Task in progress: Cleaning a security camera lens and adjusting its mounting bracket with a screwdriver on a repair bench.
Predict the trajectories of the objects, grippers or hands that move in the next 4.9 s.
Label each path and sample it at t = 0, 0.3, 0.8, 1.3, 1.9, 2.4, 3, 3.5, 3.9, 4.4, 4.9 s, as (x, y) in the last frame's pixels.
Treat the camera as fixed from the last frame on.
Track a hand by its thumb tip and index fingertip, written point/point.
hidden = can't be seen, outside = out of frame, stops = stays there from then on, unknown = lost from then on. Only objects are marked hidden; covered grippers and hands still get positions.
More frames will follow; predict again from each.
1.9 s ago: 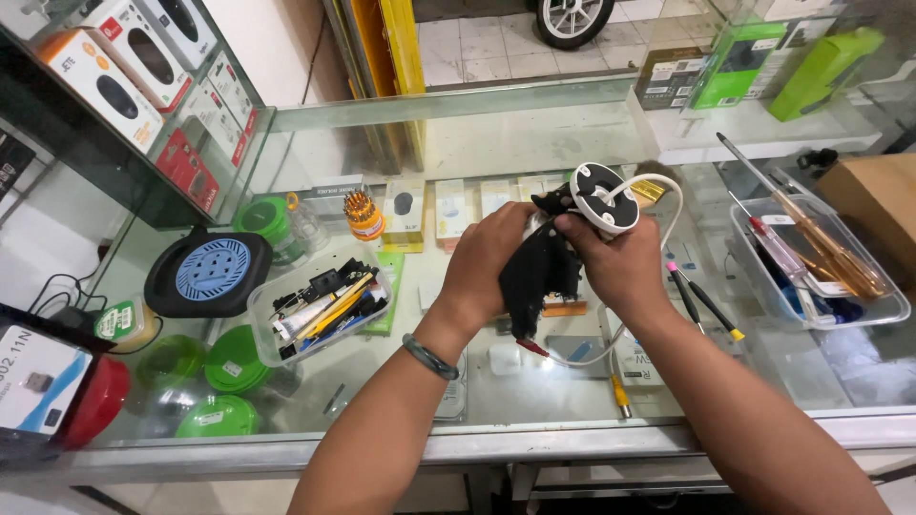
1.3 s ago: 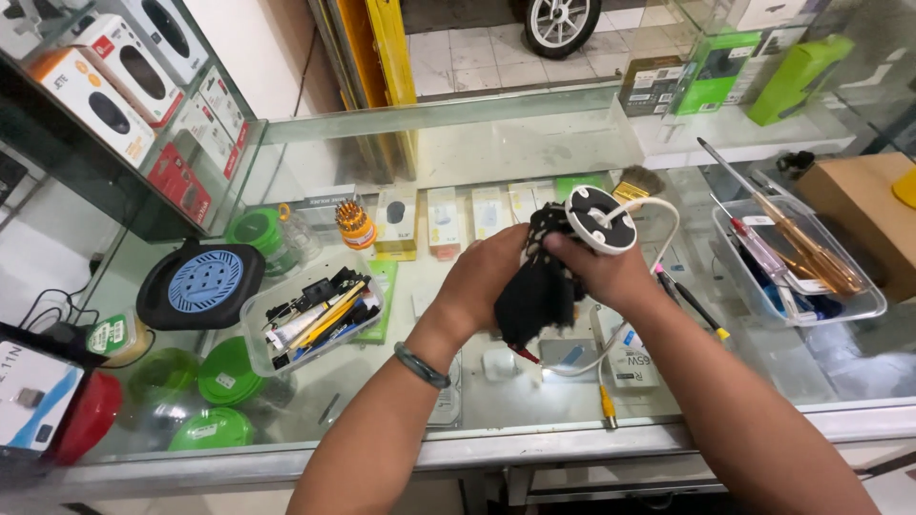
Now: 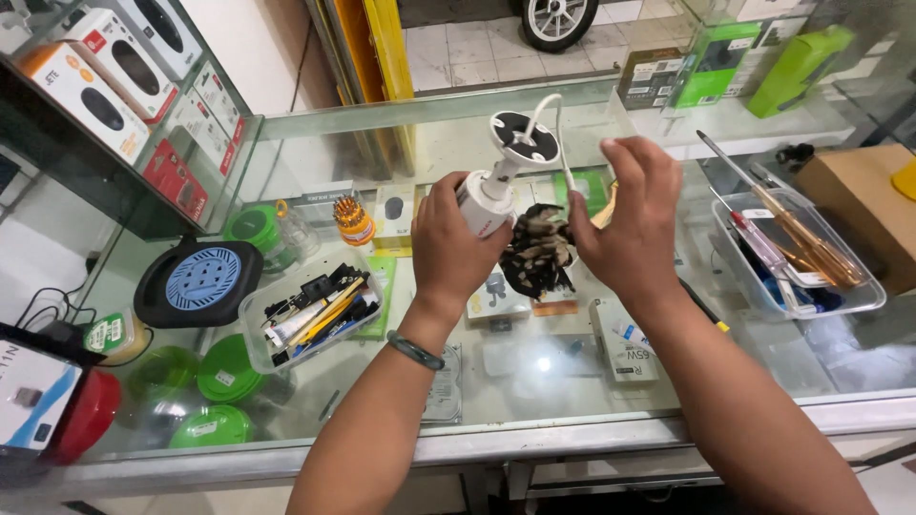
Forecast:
white bullet security camera with cable: (494, 189) (516, 213) (767, 63) (668, 63) (495, 182) (417, 185) (417, 183) (414, 184) (416, 182) (407, 180) (418, 180)
left hand: (504, 222)/(466, 176) (510, 230)/(509, 179) (495, 205)/(449, 164) (497, 211)/(470, 168) (521, 236)/(493, 176) (437, 183)/(421, 157) (395, 183)/(417, 153) (378, 180)/(418, 156) (379, 178)/(424, 154) (365, 179)/(441, 167) (371, 188)/(456, 174)
right hand: (577, 187)/(606, 142) (564, 196)/(556, 183) (699, 116)/(712, 129) (641, 142)/(651, 152) (534, 213)/(542, 195) (637, 332)/(639, 301) (679, 272)/(701, 262) (664, 260)/(664, 242) (644, 236)/(642, 222) (699, 165)/(688, 170) (766, 234)/(823, 256)

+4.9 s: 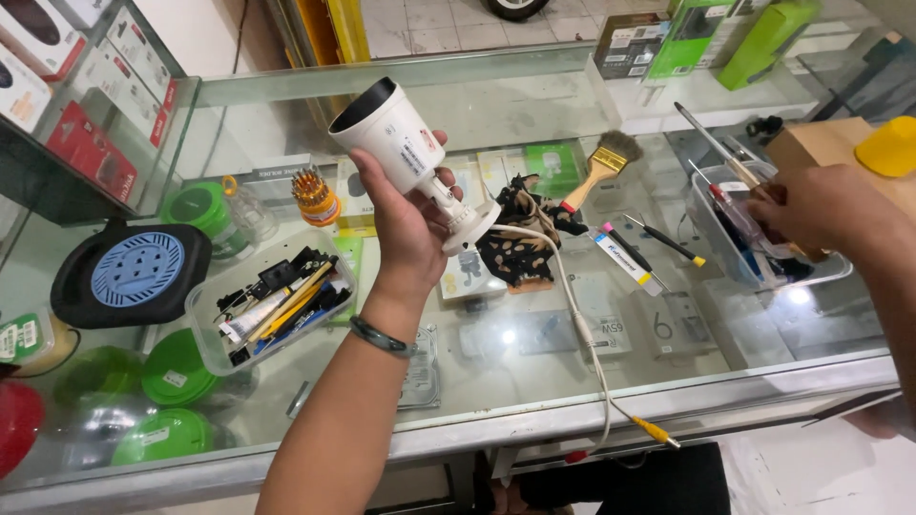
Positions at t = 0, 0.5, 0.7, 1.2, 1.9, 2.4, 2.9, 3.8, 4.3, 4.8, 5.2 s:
white bullet security camera with cable: (401, 146) (417, 152) (429, 152) (439, 157) (442, 159) (451, 165) (462, 175) (442, 153) (436, 155) (436, 144) (440, 141)
long amber-handled screwdriver: (754, 183) (705, 196) (661, 236) (637, 247) (637, 248) (629, 243) (611, 255) (601, 216) (598, 213) (571, 218) (593, 210)
left hand: (349, 155)/(441, 140) (379, 159)/(444, 142) (397, 158)/(444, 152) (409, 161)/(436, 129) (415, 161)/(442, 131) (428, 161)/(451, 140) (443, 167)/(462, 158) (420, 143)/(445, 148) (405, 143)/(443, 148) (414, 131)/(433, 124) (439, 129)/(441, 123)
right hand: (743, 203)/(794, 223) (740, 228)/(749, 195) (702, 262)/(708, 231) (681, 269)/(689, 236) (680, 270)/(688, 236) (676, 262)/(693, 233) (643, 273)/(659, 264) (650, 226)/(679, 211) (669, 203)/(681, 212) (593, 224)/(600, 222) (525, 197)/(518, 170)

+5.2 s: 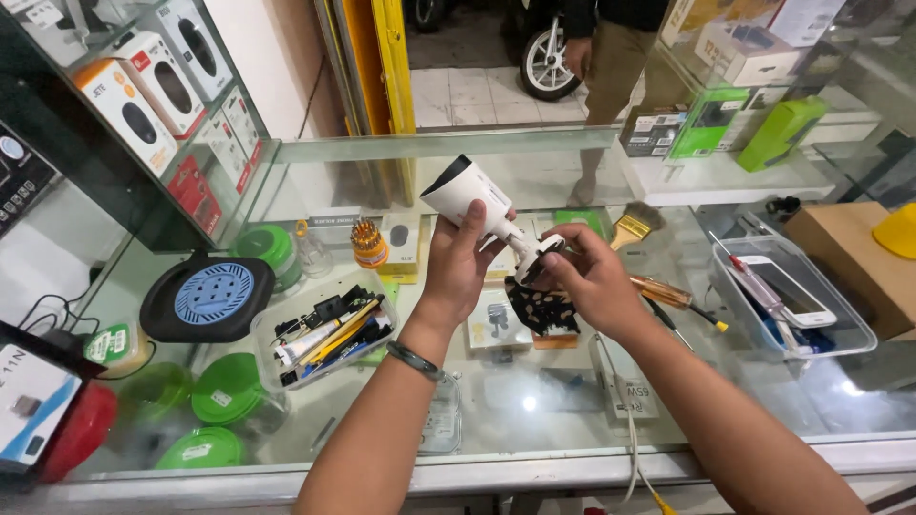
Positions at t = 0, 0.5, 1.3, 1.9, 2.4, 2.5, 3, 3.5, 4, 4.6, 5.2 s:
white bullet security camera with cable: (479, 207) (521, 227) (534, 201) (555, 196) (512, 222) (520, 202) (545, 179) (530, 215) (552, 192) (556, 167) (570, 164)
left hand: (480, 198)/(481, 193) (544, 261)/(518, 189) (410, 207)/(482, 202) (565, 279)/(557, 224) (426, 213)/(491, 206) (408, 216)/(474, 198) (566, 299)/(561, 242) (425, 211)/(470, 203) (418, 212)/(455, 209) (421, 218)/(445, 219) (426, 218)/(448, 221)
right hand: (551, 259)/(546, 235) (554, 271)/(586, 232) (583, 262)/(610, 217) (590, 250)/(619, 213) (560, 281)/(578, 224) (581, 242)/(593, 192) (594, 219)/(625, 174) (577, 271)/(589, 213) (601, 217)/(627, 168) (586, 236)/(606, 176) (587, 220)/(602, 164)

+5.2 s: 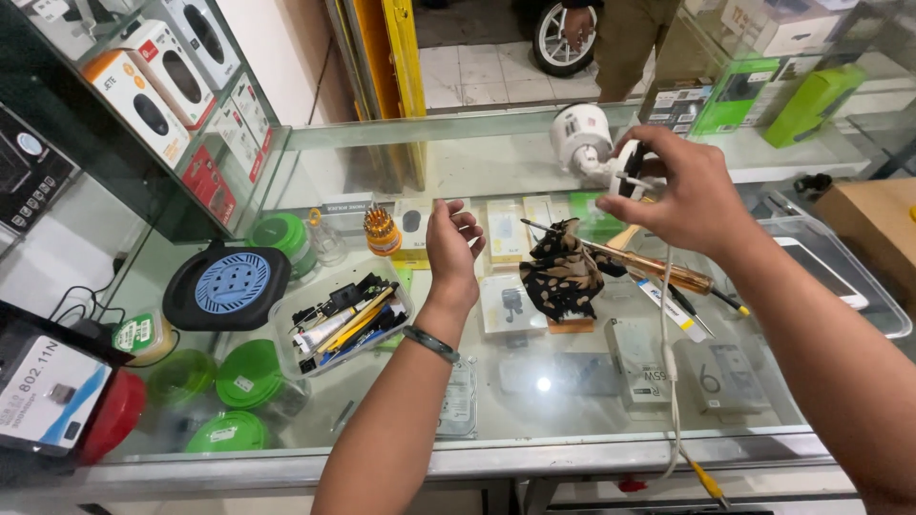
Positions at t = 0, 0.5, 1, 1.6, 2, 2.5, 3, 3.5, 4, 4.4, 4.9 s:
white bullet security camera with cable: (588, 145) (541, 195) (536, 203) (629, 184) (588, 192) (576, 138) (502, 198) (490, 198) (463, 194) (449, 196) (471, 188)
long amber-handled screwdriver: (623, 257) (623, 257) (623, 257) (623, 257) (623, 257) (623, 257) (623, 257) (623, 257) (644, 257) (628, 254) (675, 162)
left hand: (440, 203)/(462, 206) (520, 208)/(531, 195) (540, 224)/(490, 203) (429, 198)/(469, 201) (423, 205)/(445, 200) (437, 205)/(456, 201) (463, 204)/(486, 177) (481, 192)/(483, 184) (433, 190)/(458, 174) (407, 200)/(474, 183) (464, 198)/(453, 159)
right hand: (606, 203)/(623, 143) (580, 250)/(591, 189) (601, 132)/(570, 147) (598, 101)/(548, 127) (643, 100)/(582, 125) (652, 73)/(590, 87) (592, 169)/(570, 163) (597, 187)/(563, 179) (647, 259)/(648, 236) (640, 271)/(647, 259) (715, 201)/(725, 192)

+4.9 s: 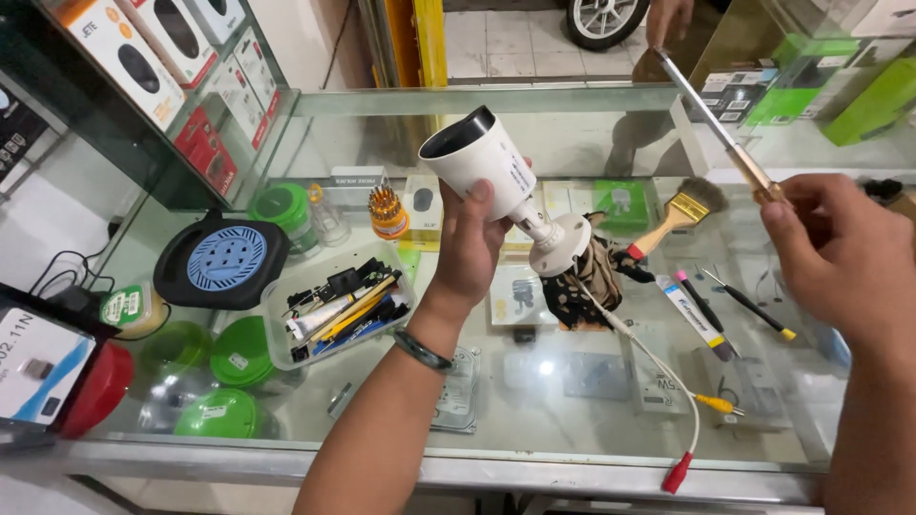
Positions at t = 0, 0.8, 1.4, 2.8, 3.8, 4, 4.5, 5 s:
white bullet security camera with cable: (492, 175) (562, 200) (477, 176) (523, 189) (530, 204) (532, 203) (524, 197) (538, 202)
long amber-handled screwdriver: (747, 164) (700, 236) (729, 252) (704, 262) (719, 262) stops
left hand: (484, 186)/(474, 140) (558, 219)/(558, 175) (450, 177)/(462, 146) (506, 195)/(498, 157) (508, 192)/(522, 176) (511, 192)/(523, 175) (510, 191)/(507, 166) (525, 199)/(517, 168)
right hand: (773, 207)/(785, 197) (623, 283)/(622, 259) (761, 289)/(758, 247) (720, 286)/(719, 262) (727, 288)/(719, 259) (719, 291)/(709, 263) (746, 276)/(740, 251) (737, 283)/(731, 254)

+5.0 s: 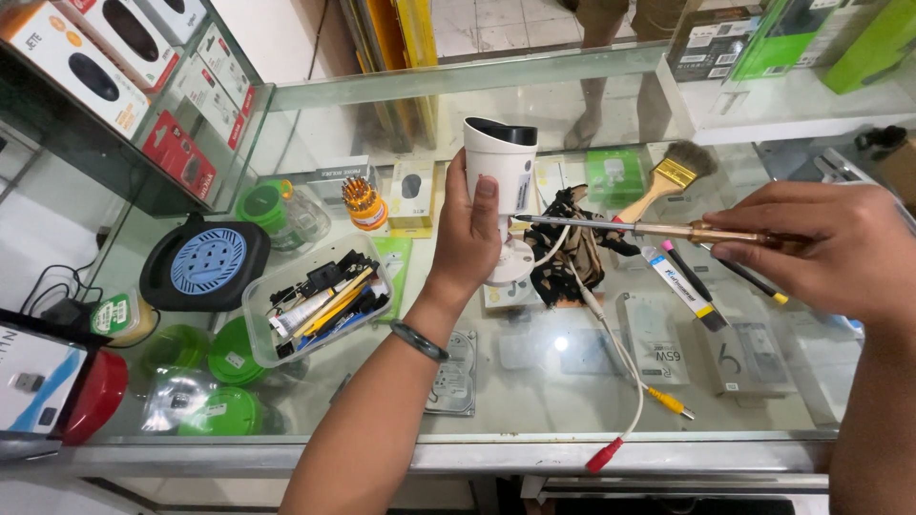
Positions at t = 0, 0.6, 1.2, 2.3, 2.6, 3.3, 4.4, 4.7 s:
white bullet security camera with cable: (504, 179) (504, 181) (498, 184) (481, 177) (491, 180) (495, 181) (499, 183) (472, 179)
long amber-handled screwdriver: (666, 230) (663, 228) (657, 226) (652, 241) (647, 245) (648, 244) (620, 257) (604, 249)
left hand: (486, 178)/(483, 144) (492, 180)/(479, 145) (479, 172)/(485, 154) (457, 165)/(470, 151) (467, 167)/(478, 147) (473, 171)/(479, 150) (468, 174)/(479, 153) (443, 170)/(472, 170)
right hand: (715, 248)/(708, 218) (711, 246)/(709, 218) (702, 242)/(711, 221) (700, 260)/(699, 241) (691, 261)/(691, 248) (696, 262)/(696, 245) (663, 285)/(665, 264) (641, 272)/(651, 257)

